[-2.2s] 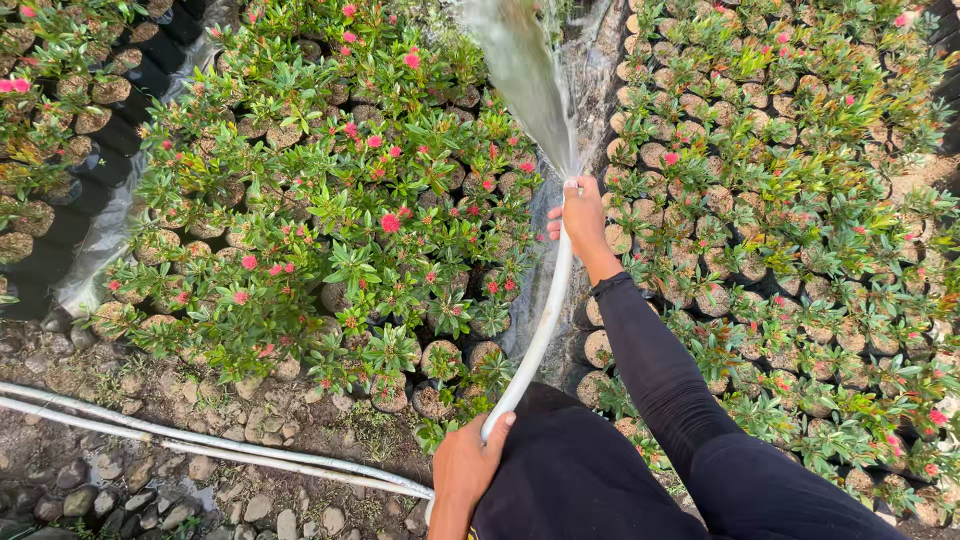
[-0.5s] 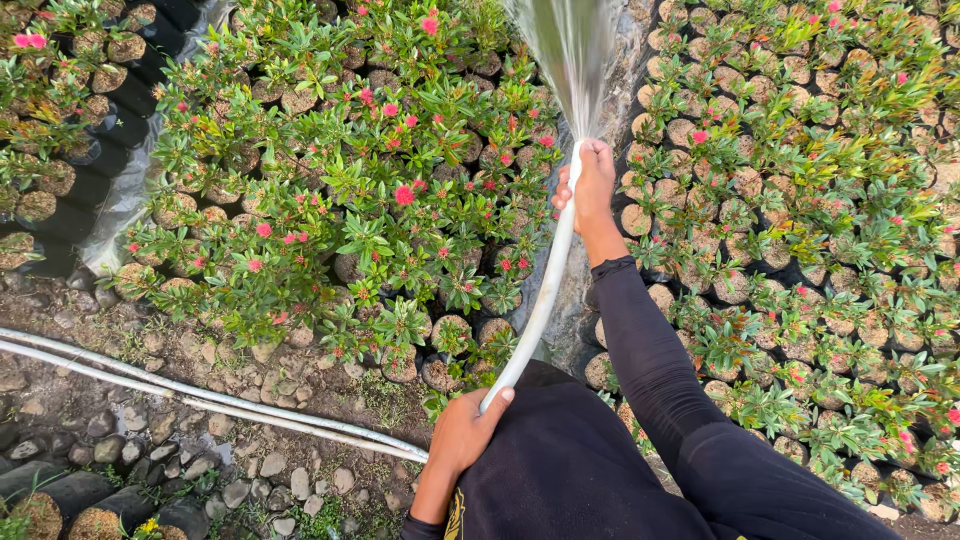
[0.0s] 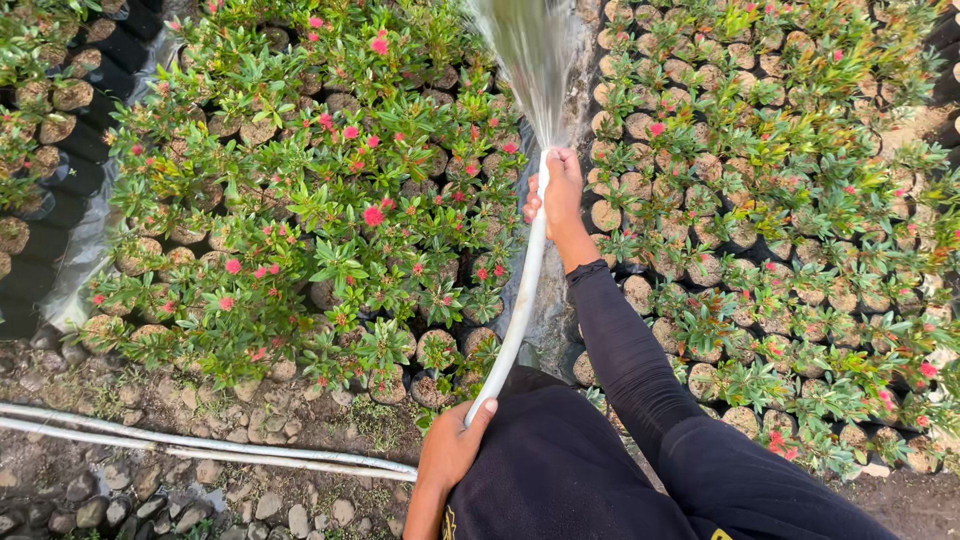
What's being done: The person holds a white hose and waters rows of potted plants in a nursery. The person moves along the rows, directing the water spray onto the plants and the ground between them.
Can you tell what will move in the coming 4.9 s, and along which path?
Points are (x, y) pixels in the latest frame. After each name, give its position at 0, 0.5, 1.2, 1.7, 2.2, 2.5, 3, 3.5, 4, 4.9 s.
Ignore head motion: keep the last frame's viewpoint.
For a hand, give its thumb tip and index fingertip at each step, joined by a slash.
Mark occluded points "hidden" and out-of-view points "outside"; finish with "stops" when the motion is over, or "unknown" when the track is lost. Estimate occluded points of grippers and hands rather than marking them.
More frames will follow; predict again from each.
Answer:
white garden hose: (521, 318) (537, 321) (556, 335) (558, 338) (568, 341) (575, 346) (594, 351) (585, 353) (561, 349) (521, 346)
left hand: (492, 399)/(486, 409) (503, 405)/(495, 412) (514, 416)/(502, 424) (515, 419)/(503, 429) (525, 418)/(506, 424) (532, 424)/(513, 423) (533, 418)/(522, 434) (529, 421)/(517, 445) (512, 424)/(505, 449) (486, 434)/(484, 459)
right hand: (553, 155)/(550, 155) (577, 165)/(574, 165) (604, 181)/(601, 180) (611, 188)/(607, 188) (630, 195)/(627, 193) (646, 208)/(644, 205) (665, 222)/(661, 219) (650, 220)/(646, 219) (610, 206)/(607, 205) (539, 195)/(536, 191)

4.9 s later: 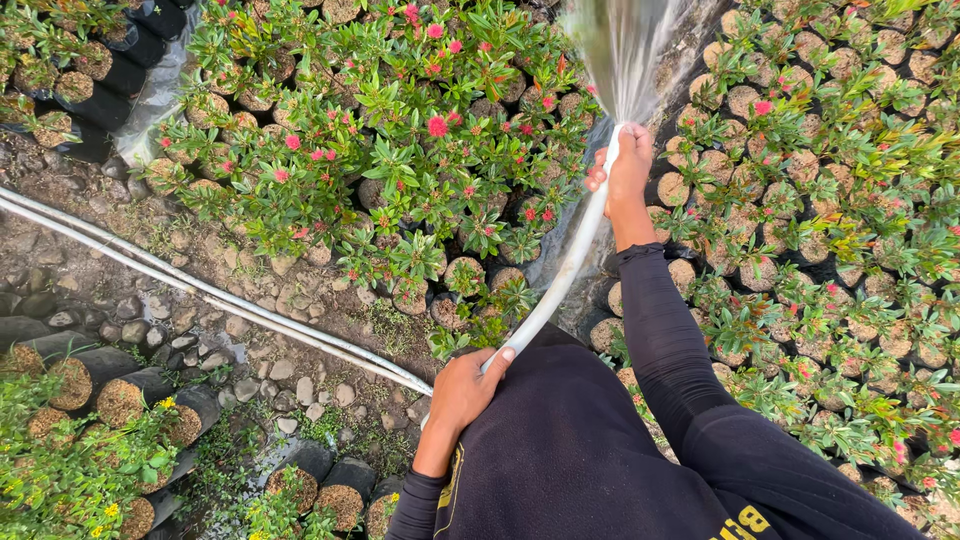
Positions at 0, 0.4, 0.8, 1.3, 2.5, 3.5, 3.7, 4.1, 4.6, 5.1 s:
white garden hose: (562, 282) (551, 285) (539, 301) (531, 320) (583, 303) (614, 299) (616, 303) (612, 299) (596, 289) (589, 295)
left hand: (509, 352)/(498, 376) (499, 361)/(489, 387) (491, 377)/(483, 397) (486, 399)/(476, 410) (533, 357)/(515, 375) (554, 355)/(532, 373) (556, 356)/(535, 373) (551, 357)/(529, 377) (539, 355)/(518, 381) (533, 358)/(515, 383)
right hand: (626, 133)/(624, 129) (601, 142)/(599, 140) (577, 160)/(574, 157) (556, 184)/(553, 184) (645, 171)/(641, 172) (688, 172)/(685, 172) (694, 177)/(691, 175) (684, 171)/(681, 170) (654, 151)/(650, 150) (645, 159)/(640, 159)

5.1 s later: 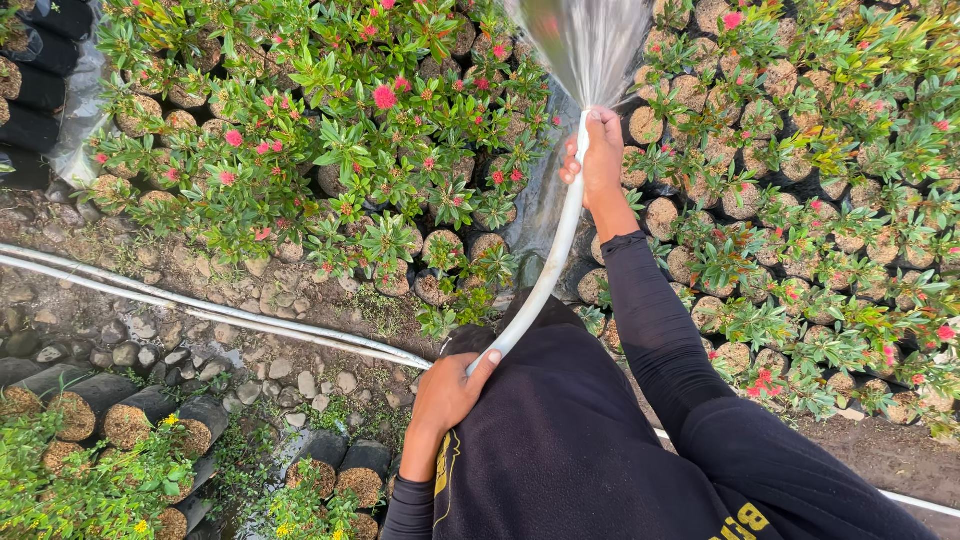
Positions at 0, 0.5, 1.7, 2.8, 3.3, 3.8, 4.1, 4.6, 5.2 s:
white garden hose: (550, 274) (554, 292) (605, 272) (597, 285) (593, 295) (611, 279) (615, 274) (611, 279) (601, 292)
left hand: (496, 353)/(485, 376) (497, 364)/(480, 388) (548, 331)/(530, 347) (540, 343)/(520, 362) (532, 349)/(511, 371) (550, 334)/(528, 353) (557, 329)/(534, 347) (554, 332)/(532, 350) (546, 339)/(522, 360)
right hand: (594, 115)/(589, 115) (596, 151)/(593, 151) (679, 133)/(675, 132) (663, 151)/(658, 150) (649, 172)/(645, 172) (684, 155)/(681, 153) (694, 147)/(690, 145) (689, 155)/(684, 154) (667, 176)/(665, 173)

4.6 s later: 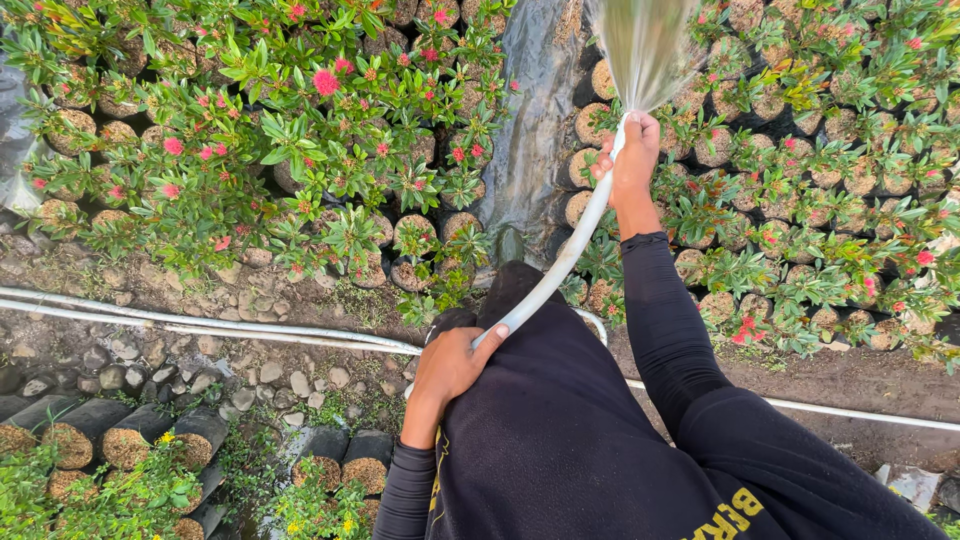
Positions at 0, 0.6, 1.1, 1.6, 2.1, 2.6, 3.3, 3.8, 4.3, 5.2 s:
white garden hose: (564, 262) (557, 276) (547, 292) (543, 285) (528, 287) (487, 320) (395, 357) (353, 367) (318, 365) (303, 376)
left hand: (504, 328)/(489, 346) (497, 337)/(481, 357) (491, 347)/(478, 365) (489, 342)/(476, 359) (469, 352)/(459, 369) (419, 400)/(413, 410) (322, 446)/(329, 448) (285, 458)/(299, 457) (254, 459)/(270, 467) (249, 472)/(265, 487)
right hand: (636, 119)/(631, 118) (617, 142)/(615, 140) (596, 166)/(594, 166) (594, 157)/(590, 159) (569, 152)/(565, 152) (513, 184)/(511, 183) (417, 207)/(416, 206) (365, 211)/(364, 207) (328, 198)/(326, 197) (294, 216)/(293, 214)

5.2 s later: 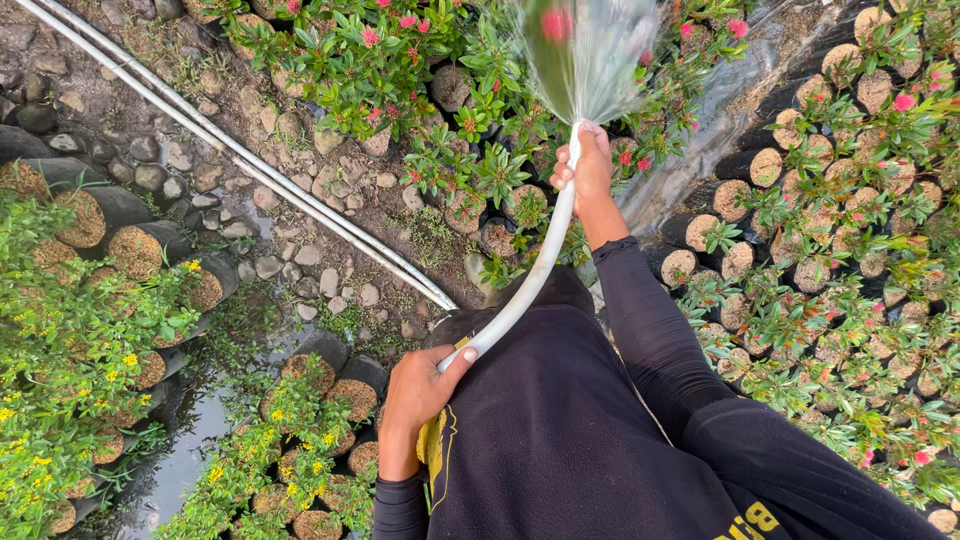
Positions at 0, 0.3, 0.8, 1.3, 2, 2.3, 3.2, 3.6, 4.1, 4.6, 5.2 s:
white garden hose: (533, 283) (525, 302) (525, 325) (518, 347) (511, 366) (546, 349) (687, 349) (729, 355) (752, 359) (759, 368) (750, 399)
left hand: (473, 350)/(457, 372) (469, 370)/(456, 390) (474, 397)/(464, 410) (472, 427)/(463, 440) (471, 450)/(463, 457) (507, 429)/(494, 436) (667, 414)/(639, 415) (714, 415)/(681, 423) (752, 410)/(712, 425) (770, 403)/(729, 414) (760, 430)/(720, 438)
right hand: (585, 129)/(581, 126) (566, 146)/(562, 143) (547, 170)/(543, 170) (520, 195)/(517, 194) (506, 213)/(502, 211) (559, 195)/(555, 193) (727, 180)/(721, 177) (751, 189)/(743, 189) (745, 203)/(739, 202) (759, 210)/(751, 209) (762, 238)/(754, 235)

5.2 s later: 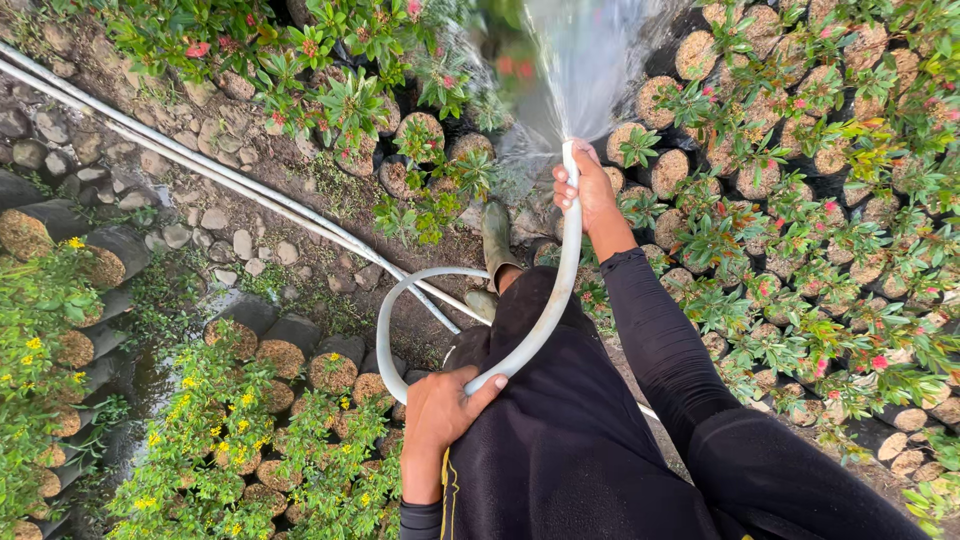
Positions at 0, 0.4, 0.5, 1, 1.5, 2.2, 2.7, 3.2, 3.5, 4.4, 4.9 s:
white garden hose: (534, 341) (538, 377) (540, 386) (548, 431) (555, 480) (568, 500) (591, 510) (655, 509) (697, 508) (670, 539) (601, 535)
left hand: (504, 379)/(478, 390) (510, 419)/(485, 421) (512, 429)/(486, 428) (522, 482)/(498, 471) outside/(505, 529) outside outside outside outside outside outside
right hand: (577, 147)/(572, 145) (601, 180)/(596, 178) (609, 188)/(604, 187) (622, 249)/(618, 245) (631, 308)/(627, 304) (671, 326)/(667, 321) (689, 328)/(684, 320) (723, 328)/(716, 320) (765, 329)/(758, 325) (656, 343)/(649, 338) (584, 328)/(577, 324)

